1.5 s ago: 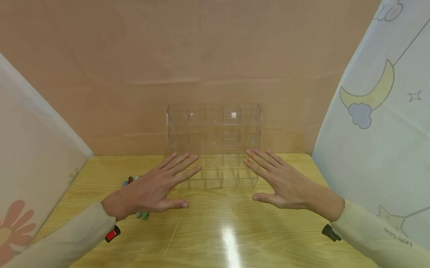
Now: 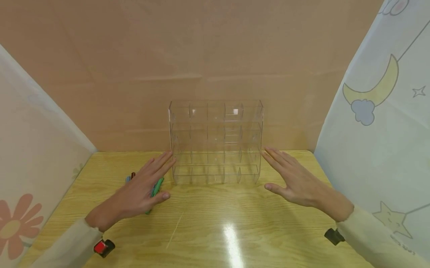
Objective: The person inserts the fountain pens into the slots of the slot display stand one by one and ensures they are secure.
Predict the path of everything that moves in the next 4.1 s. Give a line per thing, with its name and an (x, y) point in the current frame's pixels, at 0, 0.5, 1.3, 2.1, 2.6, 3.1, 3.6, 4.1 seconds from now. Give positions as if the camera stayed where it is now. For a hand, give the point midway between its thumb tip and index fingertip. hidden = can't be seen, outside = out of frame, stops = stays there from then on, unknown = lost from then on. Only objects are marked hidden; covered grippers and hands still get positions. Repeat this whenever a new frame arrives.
left hand: (174, 177) (163, 178) (140, 178) (125, 176) (114, 177) (108, 179) (107, 180) (110, 183)
right hand: (269, 170) (270, 171) (273, 172) (272, 172) (270, 172) (266, 171) (260, 169) (259, 169)

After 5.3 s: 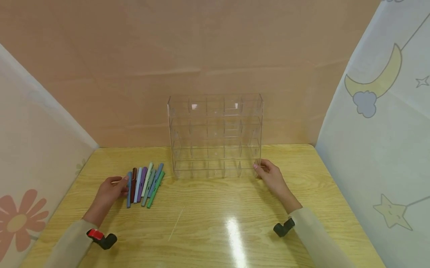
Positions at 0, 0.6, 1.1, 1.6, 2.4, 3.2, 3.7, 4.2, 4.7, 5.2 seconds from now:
blue fountain pen: (129, 190) (129, 190) (128, 191) (127, 191) (122, 191) (119, 185) (128, 181) (138, 176) (151, 172) (157, 172)
left hand: (121, 178) (126, 184) (127, 186) (127, 189) (124, 186) (119, 177) (127, 170) (137, 165) (149, 166) (152, 167)

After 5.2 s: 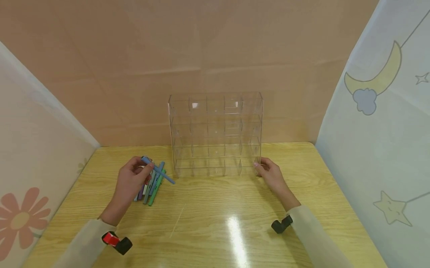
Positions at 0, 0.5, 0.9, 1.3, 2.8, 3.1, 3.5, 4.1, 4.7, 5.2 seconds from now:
blue fountain pen: (158, 170) (165, 170) (171, 169) (182, 168) (209, 162) (214, 161) (219, 161) (227, 161) (234, 162) (239, 164)
left hand: (153, 165) (159, 165) (165, 166) (174, 165) (203, 161) (208, 160) (215, 161) (223, 160) (232, 162) (240, 165)

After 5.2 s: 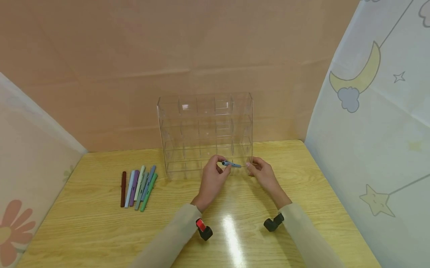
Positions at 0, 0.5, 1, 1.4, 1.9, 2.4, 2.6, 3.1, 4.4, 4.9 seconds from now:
left hand: (233, 165) (235, 165) (231, 165) (231, 166) (227, 167) (214, 167) (209, 168) (200, 175) (141, 186) (125, 185)

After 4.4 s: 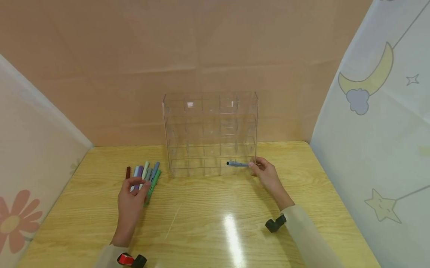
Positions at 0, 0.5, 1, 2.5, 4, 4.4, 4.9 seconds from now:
left hand: (144, 182) (129, 180) (125, 178) (125, 175) (123, 175) (121, 174) (124, 172)

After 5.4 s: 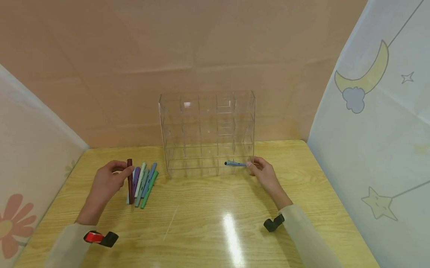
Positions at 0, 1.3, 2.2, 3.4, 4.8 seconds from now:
dark red fountain pen: (130, 181) (163, 171) (179, 165) (204, 157) (216, 163)
left hand: (131, 169) (163, 162) (177, 157) (202, 153) (218, 164)

